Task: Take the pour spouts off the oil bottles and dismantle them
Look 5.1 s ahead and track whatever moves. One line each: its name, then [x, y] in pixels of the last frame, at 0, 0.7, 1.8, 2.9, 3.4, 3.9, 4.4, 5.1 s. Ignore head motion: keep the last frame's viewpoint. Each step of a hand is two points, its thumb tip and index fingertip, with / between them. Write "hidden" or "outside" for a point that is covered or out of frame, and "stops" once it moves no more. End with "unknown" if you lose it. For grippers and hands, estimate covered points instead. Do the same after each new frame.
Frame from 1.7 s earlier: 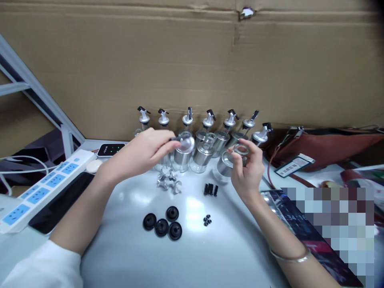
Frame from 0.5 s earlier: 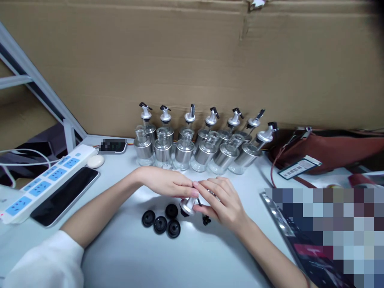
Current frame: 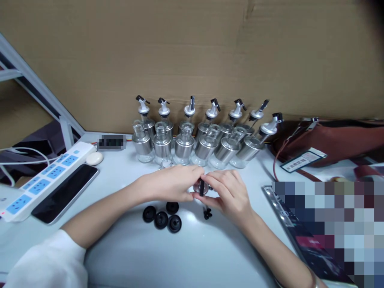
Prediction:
silver pour spout: [200, 187] [202, 199] [182, 189] [188, 195] [186, 183] [183, 181] [182, 181] [200, 185]
black spout lever: [202, 187] [208, 187] [214, 183] hidden hidden [216, 184] [216, 184] hidden
tiny black spout plug: hidden hidden [189, 180] [204, 186] [211, 189] [214, 212] [211, 210] hidden
left hand: [193, 194]/[196, 188] [199, 214]/[186, 212] [172, 194]/[172, 194] [191, 207]/[177, 202] [190, 188]/[183, 189] [189, 187]/[182, 188] [188, 187]/[180, 188] [208, 193]/[217, 191]
right hand: [196, 193]/[199, 178] [209, 195]/[201, 185] [214, 174]/[217, 189] [192, 193]/[189, 197] [209, 191]/[211, 192] [216, 220]/[221, 212] [219, 212]/[211, 213] [212, 190]/[202, 190]

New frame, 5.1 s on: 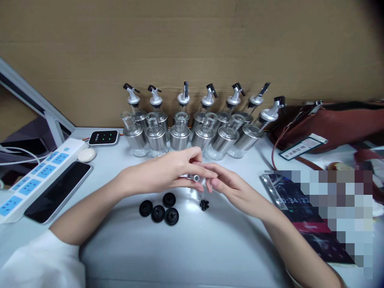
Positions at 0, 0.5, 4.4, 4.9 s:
silver pour spout: [196, 178] [213, 175] [151, 187] [146, 192]
silver pour spout: [271, 112] [271, 112] [271, 112] [280, 117]
black spout lever: [280, 101] [280, 101] [280, 101] [292, 110]
left hand: [203, 186]/[213, 183] [214, 181]/[207, 170] [141, 177]/[146, 173] [145, 190]/[153, 187]
right hand: [208, 183]/[199, 183] [217, 168]/[210, 176] [313, 211]/[300, 182] [266, 117]/[265, 116]

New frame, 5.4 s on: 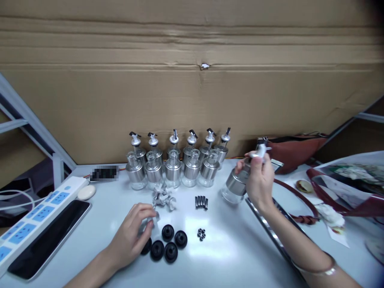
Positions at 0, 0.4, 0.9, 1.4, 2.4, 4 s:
glass oil bottle with steel sleeve: [236, 183] [227, 171] [227, 166] stops
silver pour spout: [259, 152] [249, 145] [201, 182] [180, 213] [176, 212] [174, 208]
black spout lever: [263, 142] [259, 140] [207, 176] [185, 208] [212, 198] [210, 203]
left hand: [147, 221]/[156, 218] [150, 222]/[159, 220] [165, 216]/[168, 197] [180, 224]/[181, 219] [179, 218]/[178, 215] [177, 209]/[179, 209]
right hand: [256, 154]/[248, 158] [247, 143]/[238, 145] [196, 186]/[202, 178] [179, 222]/[189, 213] [209, 187]/[211, 199] [215, 287]/[206, 280]

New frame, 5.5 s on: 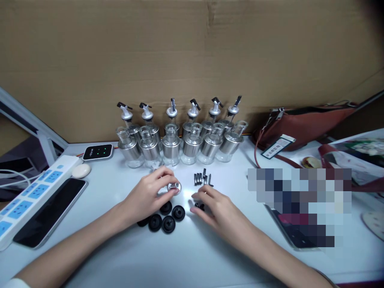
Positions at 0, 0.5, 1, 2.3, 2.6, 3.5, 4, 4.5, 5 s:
glass oil bottle with steel sleeve: [226, 126] [226, 126] [226, 126] [226, 126] [226, 126] [226, 126] [226, 125] [264, 150] [232, 189]
silver pour spout: [175, 186] [184, 191] [182, 203] [138, 182] [143, 177] [143, 177] hidden hidden hidden
silver pour spout: [234, 108] [234, 108] [234, 108] [234, 108] [234, 108] [234, 108] [234, 109] [294, 113] [189, 193]
black spout lever: [238, 100] [238, 100] [238, 100] [238, 100] [238, 100] [238, 100] [238, 101] [309, 95] [171, 190]
left hand: [176, 187]/[179, 186] [179, 194]/[179, 191] [178, 203]/[164, 208] [140, 183]/[140, 182] [139, 186]/[145, 174] [148, 179]/[148, 170] [132, 180]/[137, 178] [141, 175]/[144, 164] [184, 195]/[167, 209]
right hand: [194, 208]/[190, 201] [183, 186]/[187, 195] [182, 203]/[193, 205] [183, 243]/[176, 241] [190, 250]/[165, 235] [234, 125]/[232, 116] [233, 107]/[230, 109] [242, 146]/[251, 115] [190, 201]/[178, 178]

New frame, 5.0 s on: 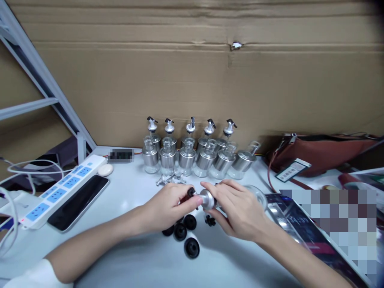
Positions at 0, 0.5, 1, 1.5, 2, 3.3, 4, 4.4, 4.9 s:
glass oil bottle with steel sleeve: [246, 200] [250, 178] [243, 162] [241, 158] stops
silver pour spout: [205, 198] [195, 193] [190, 189] [183, 190] [194, 199] [183, 189] [184, 190] [185, 191] [182, 190]
black spout lever: [191, 192] [185, 195] [184, 193] [187, 189] [196, 196] [221, 183] [213, 183] [213, 186] [212, 190]
left hand: [202, 198]/[186, 209] [189, 196]/[185, 194] [183, 188]/[188, 188] [185, 190]/[185, 188] [195, 200]/[199, 189] [184, 186]/[182, 188] [188, 189]/[183, 189] stops
right hand: [207, 205]/[198, 182] [263, 154]/[263, 149] [254, 145]/[257, 143] [247, 148]/[255, 140] [198, 198]/[197, 198] [223, 177]/[233, 191] [219, 180]/[215, 182] [214, 178]/[212, 182] [231, 196]/[229, 197]

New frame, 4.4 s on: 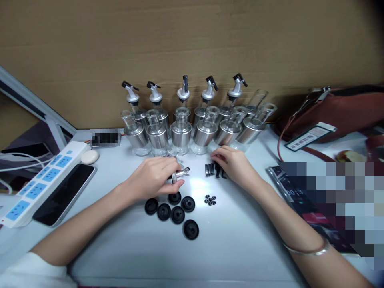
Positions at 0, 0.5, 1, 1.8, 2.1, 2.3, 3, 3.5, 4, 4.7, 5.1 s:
silver pour spout: [179, 174] [176, 173] [177, 174] [177, 174] [177, 174] [178, 174] [178, 174] [178, 174] [177, 175] [189, 190] [189, 189]
left hand: [182, 177]/[177, 175] [179, 175]/[176, 173] [180, 176]/[176, 173] [180, 177]/[175, 175] [181, 177]/[175, 174] [181, 177]/[175, 175] [181, 177]/[175, 174] [181, 178]/[176, 175] [181, 179]/[176, 176] [197, 204]/[190, 188] [194, 197]/[190, 184]
right hand: [214, 155]/[211, 159] [233, 173]/[230, 175] [229, 176]/[227, 179] [221, 170]/[219, 171] [215, 172]/[214, 166] [215, 179]/[213, 175] [213, 178]/[215, 176] [203, 178]/[206, 176] [228, 166]/[216, 167] [203, 185]/[201, 188] [210, 178]/[212, 190]

